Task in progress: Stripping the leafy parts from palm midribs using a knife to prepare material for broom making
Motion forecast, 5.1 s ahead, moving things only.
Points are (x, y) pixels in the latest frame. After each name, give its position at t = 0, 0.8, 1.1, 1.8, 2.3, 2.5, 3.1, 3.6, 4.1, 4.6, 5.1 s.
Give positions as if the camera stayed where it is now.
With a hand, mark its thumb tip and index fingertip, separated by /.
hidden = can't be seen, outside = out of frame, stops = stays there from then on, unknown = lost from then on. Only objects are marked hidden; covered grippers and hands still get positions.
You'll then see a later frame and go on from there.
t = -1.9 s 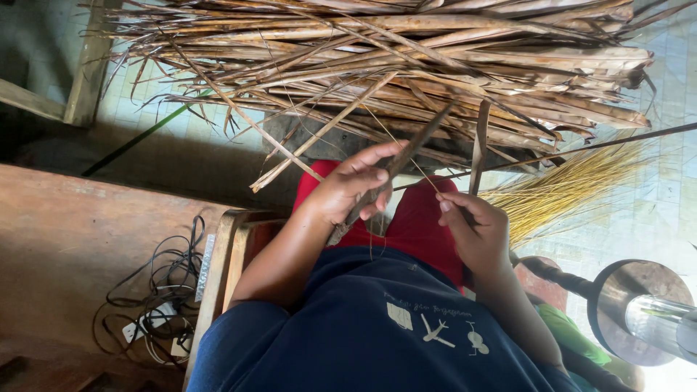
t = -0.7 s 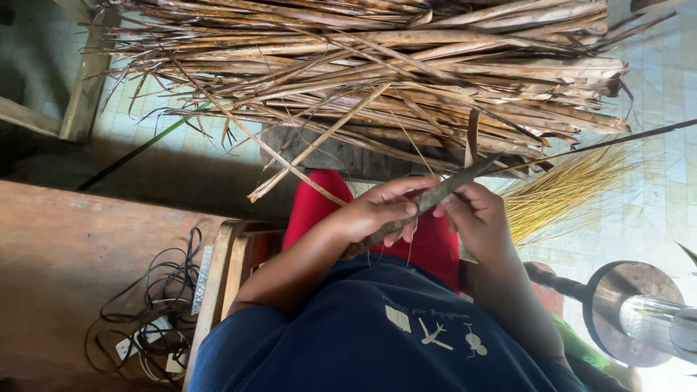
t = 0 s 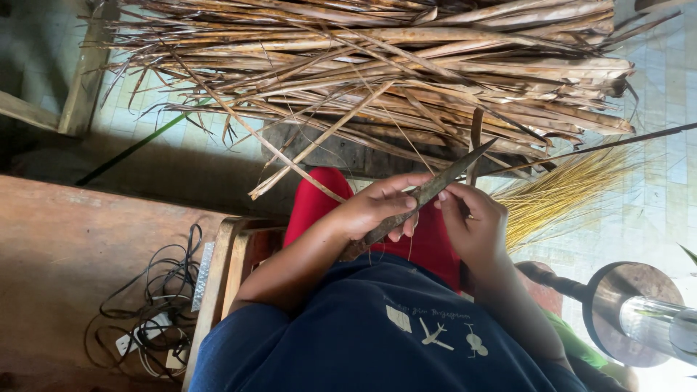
dark pointed knife: (421, 196) (419, 194) (410, 187) (418, 198) (405, 192) (406, 194) (301, 131) (421, 204) (409, 190) (419, 202) (406, 195)
thin palm midrib: (412, 145) (408, 143) (406, 137) (406, 148) (400, 147) (399, 149) (481, 163) (417, 152) (406, 143) (399, 149) (397, 144)
left hand: (413, 203)/(434, 175) (412, 202)/(432, 166) (405, 195)/(423, 157) (411, 206)/(432, 169) (397, 198)/(418, 158) (398, 202)/(419, 162) (301, 148)/(293, 94) (412, 209)/(434, 170) (401, 196)/(420, 160) (410, 211)/(433, 176) (398, 204)/(420, 164)
right hand: (444, 192)/(442, 189) (442, 187)/(442, 186) (442, 191)/(441, 184) (444, 189)/(444, 183) (444, 193)/(445, 188) (439, 200)/(440, 194) (485, 196)/(483, 190) (439, 186)/(437, 189) (435, 192)/(435, 190) (436, 188)/(435, 188) (435, 194)/(436, 190)

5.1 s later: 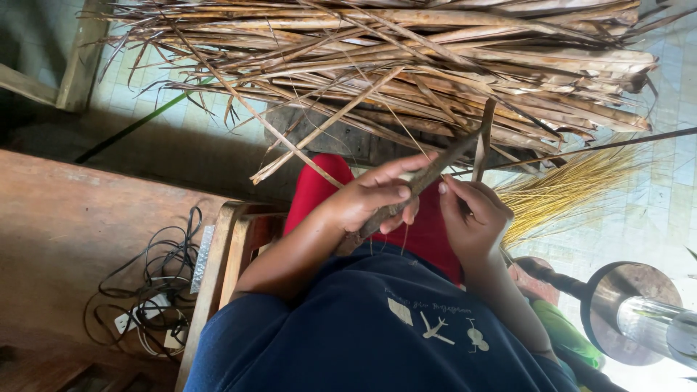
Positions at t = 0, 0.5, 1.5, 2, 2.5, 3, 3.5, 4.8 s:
dark pointed knife: (415, 185) (411, 179) (326, 126) (427, 191) (420, 189) (414, 178) (424, 189) (418, 188)
thin palm midrib: (407, 132) (399, 135) (500, 165) (416, 150) (407, 136) (402, 128) (403, 135) (399, 128)
left hand: (405, 194)/(430, 154) (401, 191)/(424, 150) (323, 135)/(322, 84) (412, 200)/(441, 168) (411, 197)/(435, 164) (405, 187)/(427, 152) (414, 200)/(438, 163) (409, 196)/(432, 163)
right hand: (444, 186)/(446, 181) (445, 190)/(447, 185) (505, 194)/(503, 187) (444, 190)/(448, 187) (441, 189)/(443, 183) (441, 185)/(444, 177) (443, 186)/(447, 179) (446, 198)/(447, 188)

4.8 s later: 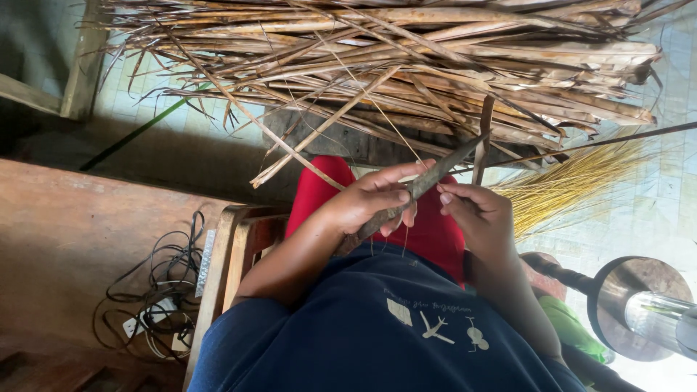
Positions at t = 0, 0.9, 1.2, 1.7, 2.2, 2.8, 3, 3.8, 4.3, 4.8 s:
dark pointed knife: (415, 189) (366, 144) (347, 127) (405, 173) (415, 173) (412, 172) (418, 182) (418, 186) (427, 190) (434, 195)
thin palm midrib: (394, 128) (409, 156) (410, 155) (438, 154) (404, 116) (407, 118) (409, 123) (414, 138) (424, 138) (438, 130)
left hand: (406, 198)/(429, 163) (363, 145)/(374, 109) (341, 131)/(347, 95) (402, 179)/(414, 146) (411, 179)/(428, 148) (405, 179)/(425, 146) (410, 190)/(433, 157) (409, 194)/(431, 162) (418, 198)/(439, 164) (425, 203)/(451, 174)
right hand: (444, 198)/(445, 187) (467, 232)/(471, 223) (490, 239)/(492, 232) (466, 182)/(465, 176) (441, 182)/(436, 176) (441, 188)/(434, 178) (440, 187)/(437, 177) (438, 192)/(434, 181) (443, 195)/(439, 182) (448, 193)/(439, 191)

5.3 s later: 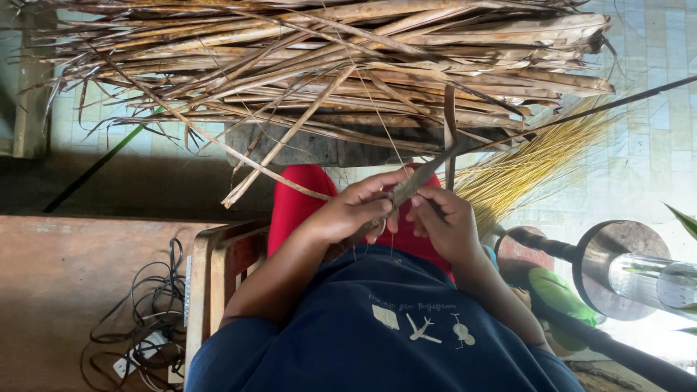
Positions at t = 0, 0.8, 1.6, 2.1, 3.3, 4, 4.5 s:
dark pointed knife: (396, 197) (399, 195) (389, 191) (387, 193) (288, 152) (392, 196) (391, 198)
thin palm midrib: (387, 131) (393, 136) (377, 131) (374, 124) (381, 178) (373, 139) (374, 137)
left hand: (390, 205)/(410, 170) (392, 204)/(411, 170) (383, 200)/(402, 164) (379, 202)/(400, 164) (288, 151)/(288, 110) (388, 204)/(408, 166) (380, 207)/(398, 169)
right hand: (415, 200)/(411, 196) (417, 198)/(411, 195) (417, 197)/(415, 185) (417, 204)/(413, 197) (486, 250)/(474, 242) (414, 190)/(408, 196) (407, 191)/(404, 191)

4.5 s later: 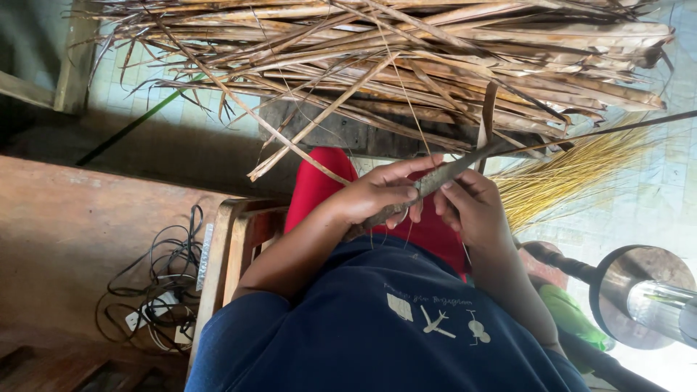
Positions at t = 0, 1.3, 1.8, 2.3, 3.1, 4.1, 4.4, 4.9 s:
dark pointed knife: (427, 185) (385, 159) (392, 175) (380, 179) (368, 171) (357, 151) (340, 133) (258, 89)
thin palm midrib: (417, 123) (370, 95) (373, 93) (360, 92) (345, 97) (364, 116) (370, 134) (417, 128)
left hand: (414, 193)/(438, 158) (378, 163)/(395, 128) (383, 185)/(404, 147) (373, 186)/(394, 147) (361, 179)/(381, 144) (355, 154)/(371, 120) (339, 135)/(349, 104) (256, 78)/(255, 45)
right hand: (443, 182)/(439, 181) (433, 186)/(425, 179) (414, 164)/(408, 163) (404, 172)/(400, 170) (395, 176)/(387, 172) (445, 233)/(436, 237) (452, 250)/(442, 250) (482, 258)/(471, 257)

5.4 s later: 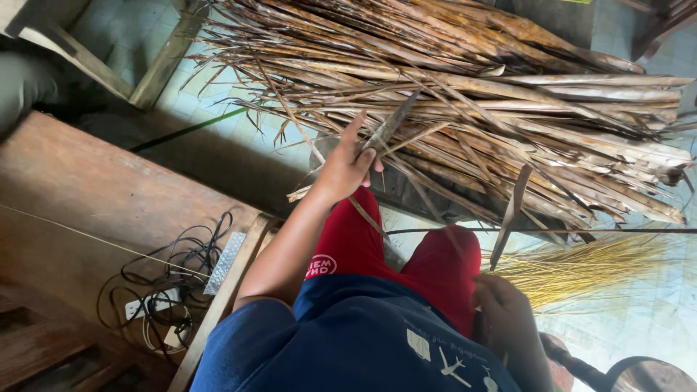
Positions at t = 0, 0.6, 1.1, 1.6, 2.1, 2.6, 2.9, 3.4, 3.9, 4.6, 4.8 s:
dark pointed knife: (372, 146) (377, 194) (432, 225) (428, 227) (426, 231) (414, 219) (421, 221) (424, 234) (425, 235) (361, 175) (331, 150)
thin palm midrib: (419, 191) (555, 130) (436, 147) (437, 152) (431, 156) (425, 152) (425, 154) (432, 152) (430, 155) (399, 172) (404, 185)
left hand: (370, 151)/(362, 113) (382, 186)/(383, 166) (432, 228)/(451, 201) (427, 232)/(448, 202) (423, 236)/(448, 207) (417, 221)/(438, 194) (419, 225)/(441, 197) (420, 239)/(448, 210) (421, 242)/(449, 212) (363, 176)/(375, 139) (331, 149)/(337, 114)
right hand: (480, 290)/(470, 282) (518, 256)/(512, 245) (454, 228)/(449, 226) (454, 235)/(449, 225) (456, 240)/(446, 229) (451, 240)/(444, 228) (450, 243)/(446, 231) (456, 247)/(444, 237) (456, 245)/(448, 232) (471, 290)/(459, 284) (489, 302)/(476, 296)

